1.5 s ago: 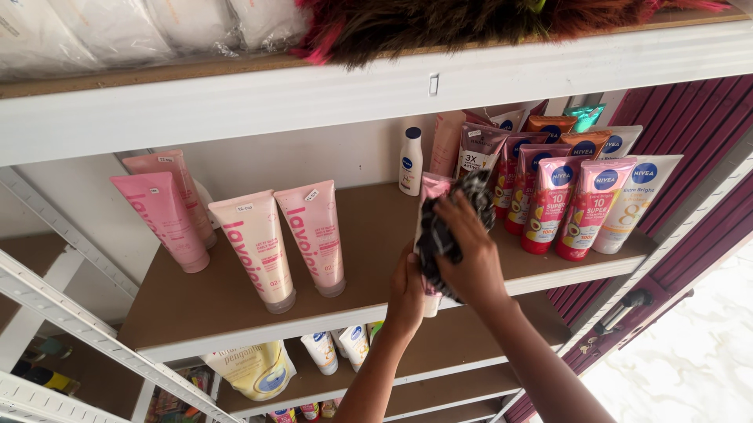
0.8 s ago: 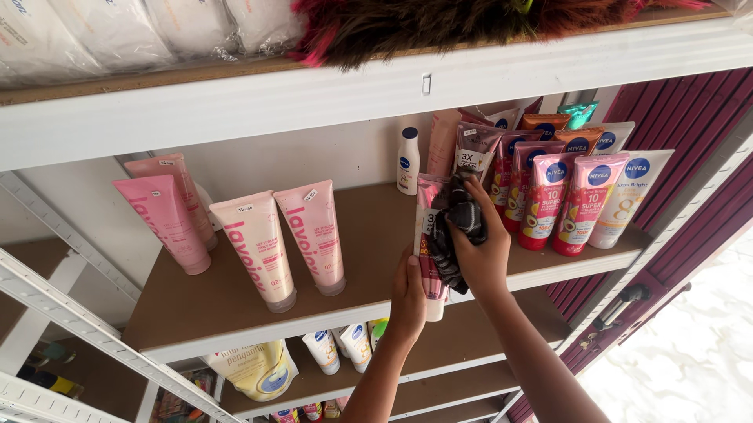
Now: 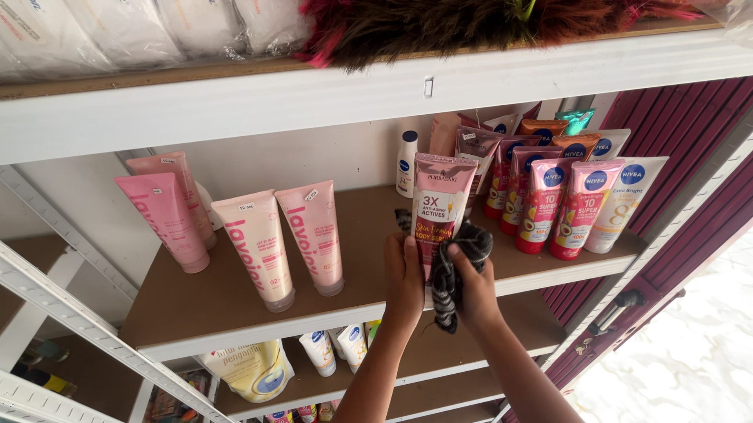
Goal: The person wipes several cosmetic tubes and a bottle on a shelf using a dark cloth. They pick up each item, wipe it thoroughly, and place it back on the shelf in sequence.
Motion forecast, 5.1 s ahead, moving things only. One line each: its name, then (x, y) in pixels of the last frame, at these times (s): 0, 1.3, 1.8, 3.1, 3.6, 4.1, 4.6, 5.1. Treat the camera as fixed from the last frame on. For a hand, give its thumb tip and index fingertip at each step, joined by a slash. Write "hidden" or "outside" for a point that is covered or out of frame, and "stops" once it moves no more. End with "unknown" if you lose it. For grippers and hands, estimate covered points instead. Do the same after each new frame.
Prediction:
pink Purbasari 3X body serum tube: (437, 219) (422, 210) (414, 199) (425, 208) (414, 220) (425, 224) (425, 237) (399, 210)
dark striped cloth: (454, 268) (444, 290) (454, 294) (445, 301) (447, 298) (438, 296) (446, 284) (441, 299)
left hand: (410, 238)/(417, 241) (407, 231)/(424, 239) (398, 222)/(419, 222) (402, 237)/(410, 222) (388, 241)/(403, 231) (402, 250)/(416, 240) (404, 257)/(416, 252) (392, 235)/(407, 227)
right hand: (453, 248)/(448, 244) (437, 268)/(436, 264) (448, 274)/(447, 263) (441, 278)/(441, 265) (438, 276)/(441, 265) (422, 272)/(436, 258) (436, 252)/(445, 249) (442, 274)/(434, 273)

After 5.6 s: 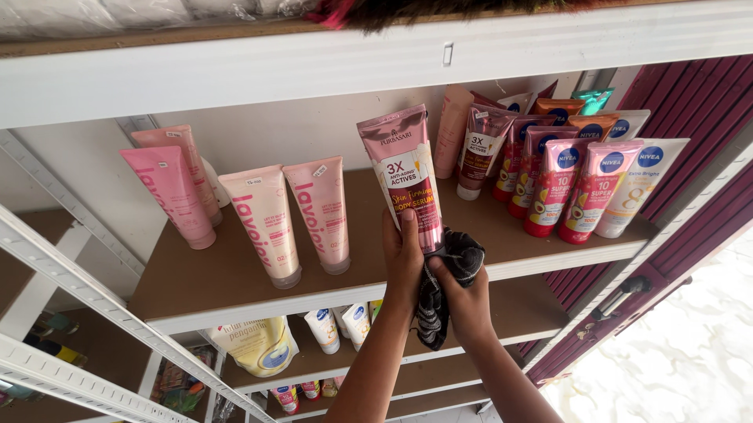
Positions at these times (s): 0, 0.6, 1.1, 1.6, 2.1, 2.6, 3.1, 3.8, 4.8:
pink Purbasari 3X body serum tube: (407, 186) (406, 184) (404, 186) (395, 200) (406, 210) (411, 217) (409, 218) (405, 219) (420, 219)
left hand: (407, 208)/(417, 202) (408, 207)/(415, 201) (401, 205)/(414, 202) (407, 220)/(399, 213) (439, 230)/(420, 219) (411, 217)/(425, 220) (400, 216)/(429, 224) (401, 219)/(418, 223) (407, 233)/(422, 226)
right hand: (439, 263)/(441, 253) (445, 246)/(440, 246) (427, 261)/(433, 249) (440, 257)/(428, 262) (439, 264)/(443, 258) (453, 269)/(453, 248) (434, 275)/(445, 257) (438, 262)/(442, 251) (420, 276)/(442, 230)

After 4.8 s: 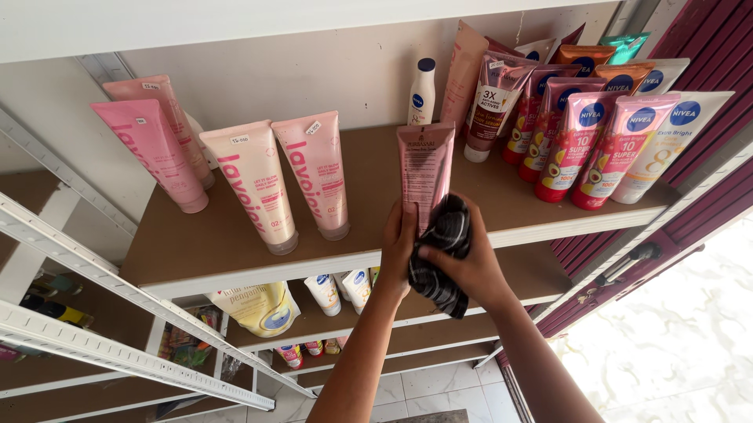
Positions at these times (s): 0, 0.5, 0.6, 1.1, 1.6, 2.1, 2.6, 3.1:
pink Purbasari 3X body serum tube: (424, 188) (438, 205) (442, 207) (440, 223) (416, 220) (408, 221) (409, 214) (435, 228)
dark striped cloth: (441, 255) (452, 243) (453, 245) (470, 203) (417, 258) (419, 272) (422, 277) (464, 246)
left hand: (409, 203)/(426, 194) (423, 216)/(429, 199) (426, 217)/(434, 200) (452, 247)/(430, 207) (400, 237)/(421, 224) (384, 216)/(410, 218) (386, 207)/(414, 202) (442, 221)/(430, 199)
right hand: (424, 251)/(448, 201) (440, 225)/(446, 215) (440, 221)/(446, 213) (473, 171)/(474, 176) (390, 279)/(397, 210) (408, 296)/(396, 236) (417, 273)/(450, 208) (478, 211)/(445, 213)

